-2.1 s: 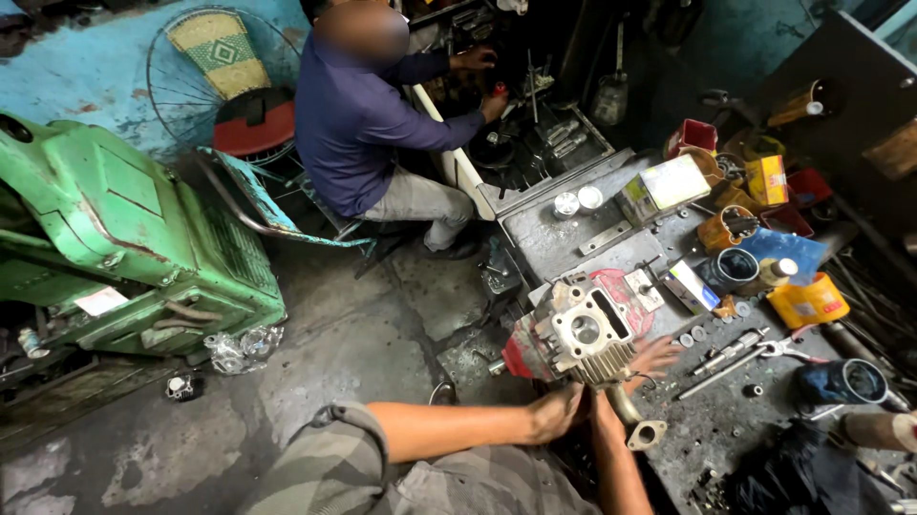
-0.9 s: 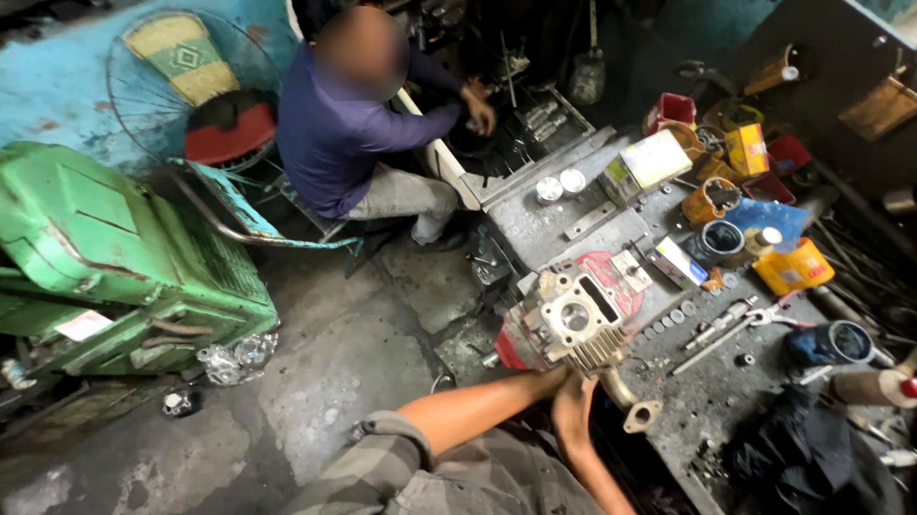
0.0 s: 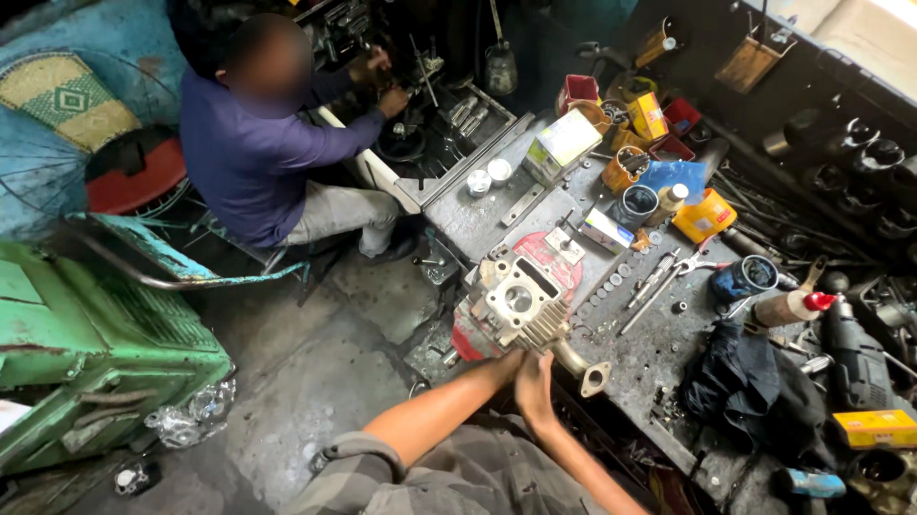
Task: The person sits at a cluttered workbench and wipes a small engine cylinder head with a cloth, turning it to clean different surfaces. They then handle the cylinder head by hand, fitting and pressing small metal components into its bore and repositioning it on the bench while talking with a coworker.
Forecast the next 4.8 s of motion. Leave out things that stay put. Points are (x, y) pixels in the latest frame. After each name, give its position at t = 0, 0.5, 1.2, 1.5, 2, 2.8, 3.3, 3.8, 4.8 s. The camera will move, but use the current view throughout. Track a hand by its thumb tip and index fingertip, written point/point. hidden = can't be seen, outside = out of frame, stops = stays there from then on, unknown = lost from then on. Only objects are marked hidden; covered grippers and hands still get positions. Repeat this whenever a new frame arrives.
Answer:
left hand: (549, 320)/(568, 319) (565, 335)/(585, 325) (550, 342)/(565, 336) (550, 337)/(565, 344) (541, 351)/(555, 361) (554, 339)/(569, 349) (549, 349)/(563, 362) (554, 350)/(562, 346) (504, 354)/(519, 354)
right hand: (531, 335)/(521, 325) (533, 340)/(548, 314) (544, 325)/(555, 312) (550, 322)/(582, 300) (563, 304)/(601, 284) (523, 357)/(543, 338) (546, 328)/(554, 305) (534, 352)/(543, 334) (548, 376)/(542, 359)

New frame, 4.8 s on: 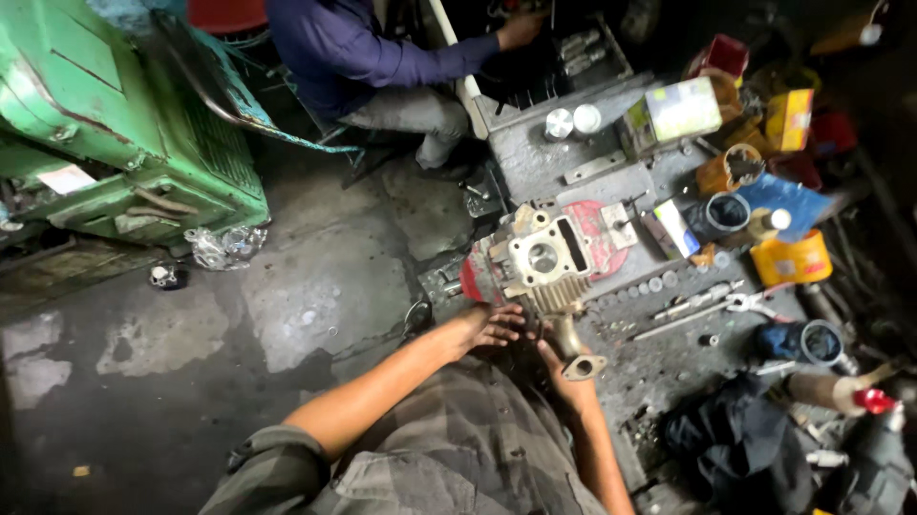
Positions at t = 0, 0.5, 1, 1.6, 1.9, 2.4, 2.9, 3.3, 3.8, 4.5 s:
left hand: (508, 305)/(522, 312) (490, 320)/(501, 318) (464, 335)/(471, 334) (436, 364)/(448, 362) (408, 379)/(419, 379) (370, 398)/(384, 392) (385, 399)/(395, 394) (442, 374)/(453, 371) (489, 335)/(496, 318) (528, 320)/(530, 302)
right hand: (541, 344)/(543, 326) (537, 330)/(544, 309) (527, 322)/(538, 301) (483, 357)/(494, 336) (448, 398)/(459, 374) (414, 436)/(426, 409) (427, 441)/(437, 414) (490, 417)/(504, 387) (553, 369)/(569, 345) (565, 343)/(580, 320)

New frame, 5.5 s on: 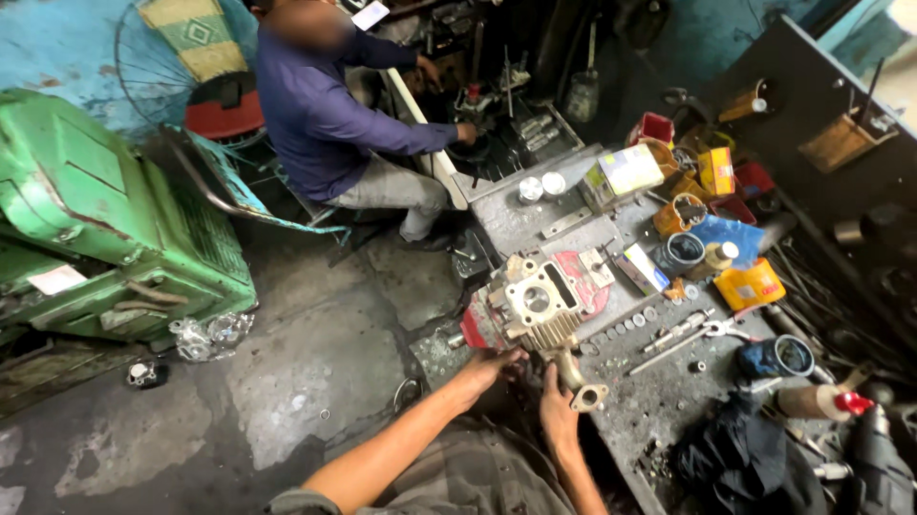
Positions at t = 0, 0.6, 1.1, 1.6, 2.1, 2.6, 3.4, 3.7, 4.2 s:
left hand: (516, 350)/(522, 351) (500, 352)/(507, 358) (476, 345)/(483, 340) (455, 323)/(454, 318) (425, 262)/(455, 266) (417, 282)/(461, 274) (460, 412)/(441, 414) (419, 268)/(463, 259) (420, 319)/(442, 319)
right hand: (552, 363)/(562, 351) (555, 360)/(552, 346) (548, 351)/(554, 331) (552, 352)/(555, 335) (552, 358)/(543, 355) (552, 364)/(544, 363) stops

